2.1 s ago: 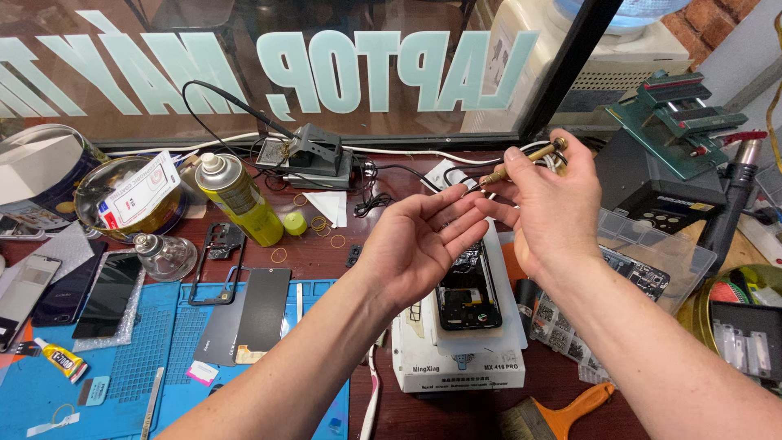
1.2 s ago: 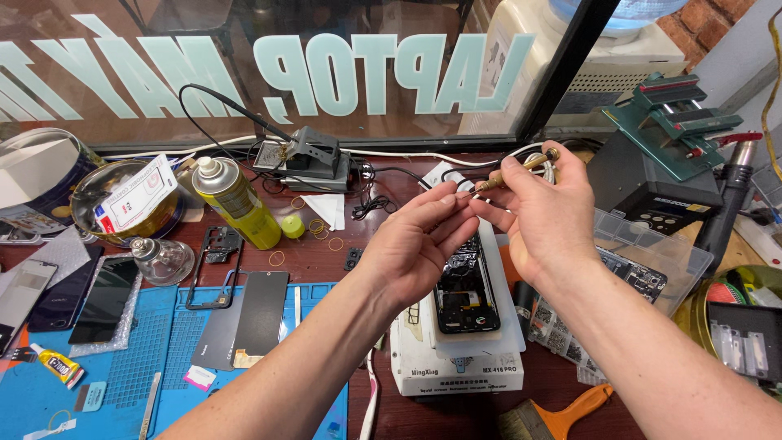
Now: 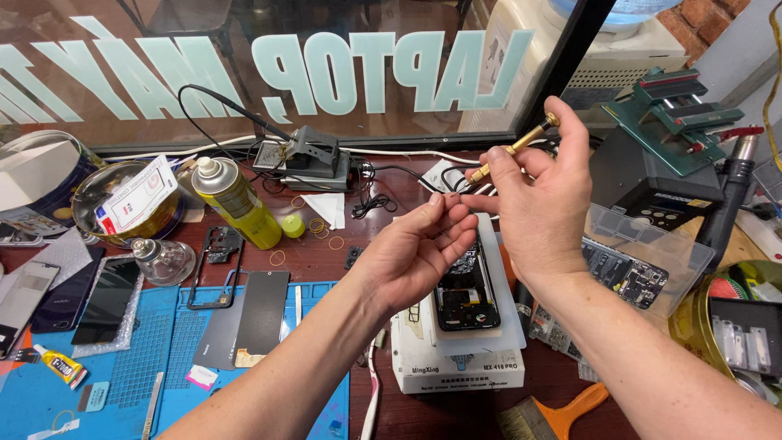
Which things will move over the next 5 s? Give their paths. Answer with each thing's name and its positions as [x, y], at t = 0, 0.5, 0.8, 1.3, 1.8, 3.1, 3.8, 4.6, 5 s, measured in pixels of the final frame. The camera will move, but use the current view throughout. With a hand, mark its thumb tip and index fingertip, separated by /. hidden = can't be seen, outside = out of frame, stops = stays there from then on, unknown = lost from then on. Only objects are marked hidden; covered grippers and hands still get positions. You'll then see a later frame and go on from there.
brass precision screwdriver: [506, 153] [502, 153] [498, 157] [493, 167] [480, 190] [436, 188] [428, 209] stops
left hand: [435, 194]/[454, 202] [435, 196]/[460, 205] [438, 198]/[460, 210] [418, 201]/[452, 221] [424, 242]/[419, 247] [438, 240]/[427, 247] stops
right hand: [492, 152]/[545, 101] [485, 154]/[535, 99] [484, 158]/[531, 104] [482, 167]/[519, 121] [467, 197]/[500, 152] [433, 197]/[428, 173] [436, 210]/[426, 197] [435, 206]/[422, 191] [431, 212]/[422, 199]

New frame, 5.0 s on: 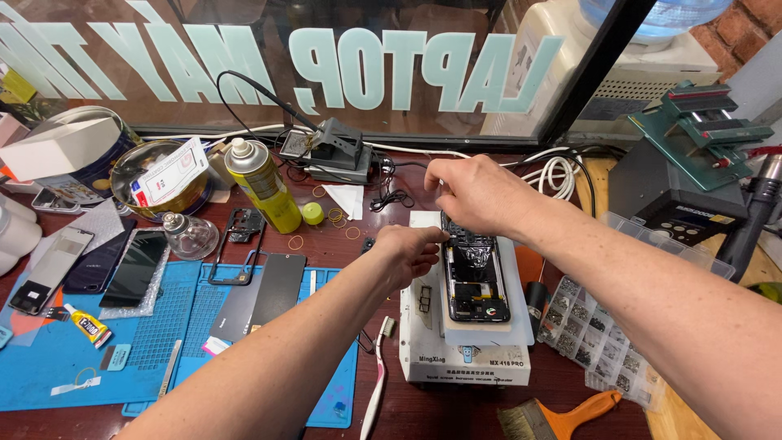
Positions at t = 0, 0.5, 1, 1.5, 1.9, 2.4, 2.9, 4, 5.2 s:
brass precision screwdriver: [441, 198] [513, 158] [511, 168] [421, 223] [509, 171] [533, 158] [552, 144] [563, 141] [452, 218]
bunch of tiny screws: hidden hidden hidden hidden [409, 208] [407, 218] [413, 216] hidden [419, 221]
left hand: [448, 236]/[436, 243] [363, 186]/[431, 186] [380, 169]/[461, 176] [409, 168]/[438, 164] [402, 195]/[429, 169] [420, 180]/[456, 164] [420, 182]/[472, 160] [432, 200]/[464, 141] [369, 147]/[468, 153]
right hand: [444, 201]/[436, 189] [515, 133]/[530, 103] [497, 162]/[526, 109] [429, 239]/[413, 198] [491, 168]/[480, 152] [513, 156]/[504, 140] [537, 141]/[524, 126] [544, 138]/[522, 141] [454, 227]/[436, 198]

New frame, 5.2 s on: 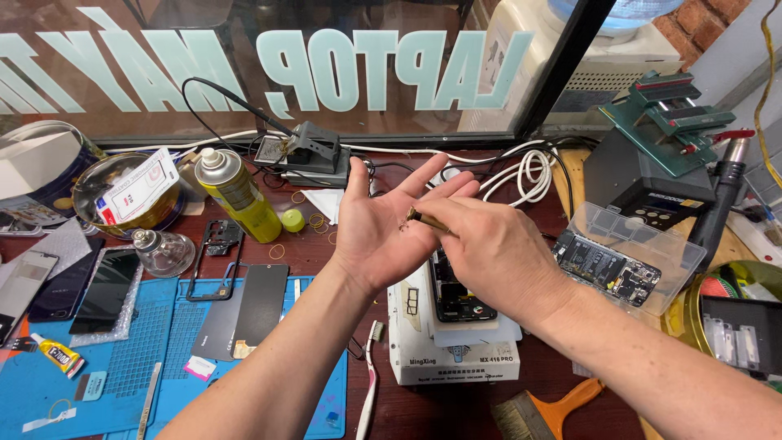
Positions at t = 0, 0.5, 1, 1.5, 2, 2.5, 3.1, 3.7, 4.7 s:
brass precision screwdriver: [439, 225] [438, 217] [465, 201] [480, 177] [464, 166] [458, 173] [496, 153] [501, 154] [503, 155]
bunch of tiny screws: [404, 227] [413, 233] [415, 230] [413, 230] [418, 233] [416, 231] [407, 248] hidden hidden
left hand: [348, 155]/[450, 156] [351, 163]/[461, 157] [355, 147]/[454, 161] [354, 157]/[472, 164] [366, 170]/[469, 170] [363, 170]/[466, 169] [426, 187]/[450, 198] [433, 195]/[450, 201] [433, 197]/[450, 204]
right hand: [441, 233]/[421, 205] [422, 229]/[417, 205] [443, 207]/[431, 192] [460, 184]/[444, 181] [453, 180]/[476, 119] [444, 189]/[485, 102] [477, 160]/[534, 98] [482, 158]/[541, 101] [484, 159]/[543, 102]

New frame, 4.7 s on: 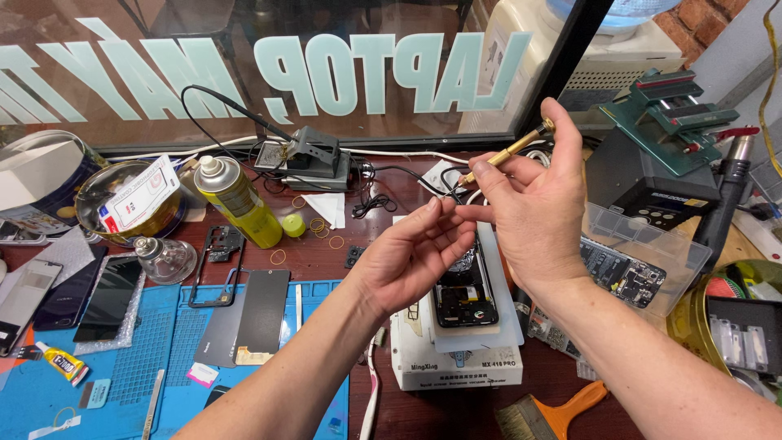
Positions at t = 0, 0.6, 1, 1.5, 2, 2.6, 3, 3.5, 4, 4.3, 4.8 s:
brass precision screwdriver: [501, 158] [499, 163] [499, 166] [501, 167] [493, 170] [499, 166] [500, 165] [498, 166] [495, 170] [478, 181] [476, 185]
left hand: [431, 201]/[449, 207] [433, 202]/[449, 212] [434, 203]/[449, 215] [435, 204]/[452, 216] [426, 199]/[445, 206] [435, 206]/[451, 215] [438, 205]/[452, 215] [439, 208]/[451, 222] [423, 212]/[436, 234] [420, 219]/[418, 231] [442, 213]/[420, 228]
right hand: [481, 163]/[540, 104] [478, 169]/[534, 109] [482, 170]/[537, 113] [484, 171]/[539, 114] [476, 180]/[527, 117] [483, 171]/[538, 108] [484, 172]/[537, 109] [479, 173]/[523, 112] [479, 176]/[521, 125] [467, 190]/[497, 138] [467, 192]/[497, 140]

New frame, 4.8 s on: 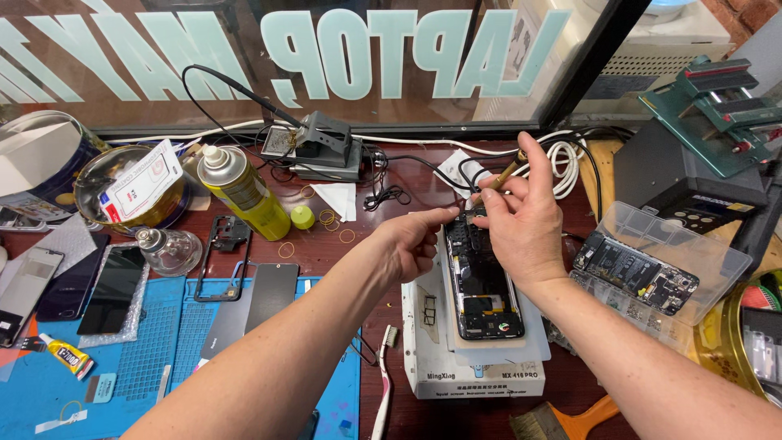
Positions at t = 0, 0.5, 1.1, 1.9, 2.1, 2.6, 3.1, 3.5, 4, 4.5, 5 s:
brass precision screwdriver: [496, 185] [499, 180] [505, 160] [500, 165] [502, 165] [499, 166] [496, 170] [503, 173] [513, 185] stops
left hand: [455, 211]/[431, 226] [456, 204]/[435, 226] [427, 198]/[443, 202] [435, 197]/[447, 203] [435, 198]/[449, 201] [436, 199]/[449, 207] [446, 208]/[455, 214] [440, 201]/[455, 213] [445, 209]/[436, 224] [455, 211]/[443, 226] [455, 212]/[438, 225]
right hand: [485, 192]/[521, 136] [485, 188]/[525, 134] [487, 167]/[543, 118] [483, 170]/[539, 118] [485, 169]/[543, 119] [483, 172]/[537, 115] [478, 179]/[527, 116] [484, 179]/[535, 123] [498, 187]/[549, 145] [495, 192]/[545, 152] [495, 190]/[545, 151]

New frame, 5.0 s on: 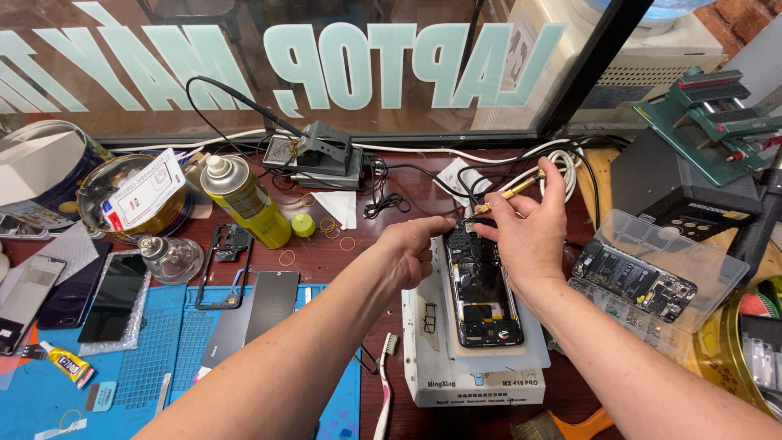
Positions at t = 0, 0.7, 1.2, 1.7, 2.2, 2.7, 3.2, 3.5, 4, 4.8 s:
brass precision screwdriver: [506, 196] [503, 194] [479, 190] [467, 202] [459, 201] [462, 198] [468, 197] [469, 195] [469, 196] [650, 173]
left hand: [452, 220]/[436, 233] [450, 221]/[433, 233] [451, 221]/[436, 231] [450, 221]/[432, 231] [450, 223]/[431, 232] [450, 223]/[434, 233] [449, 222]/[431, 230] [449, 222]/[430, 229] [450, 221]/[432, 229] [492, 208]/[525, 154]
right hand: [491, 198]/[539, 161] [487, 199]/[532, 157] [471, 190]/[476, 178] [468, 209]/[465, 196] [460, 205]/[453, 194] [460, 205]/[450, 194] [475, 202]/[471, 188] [470, 197]/[462, 185] [465, 199]/[462, 176] [631, 163]/[623, 140]

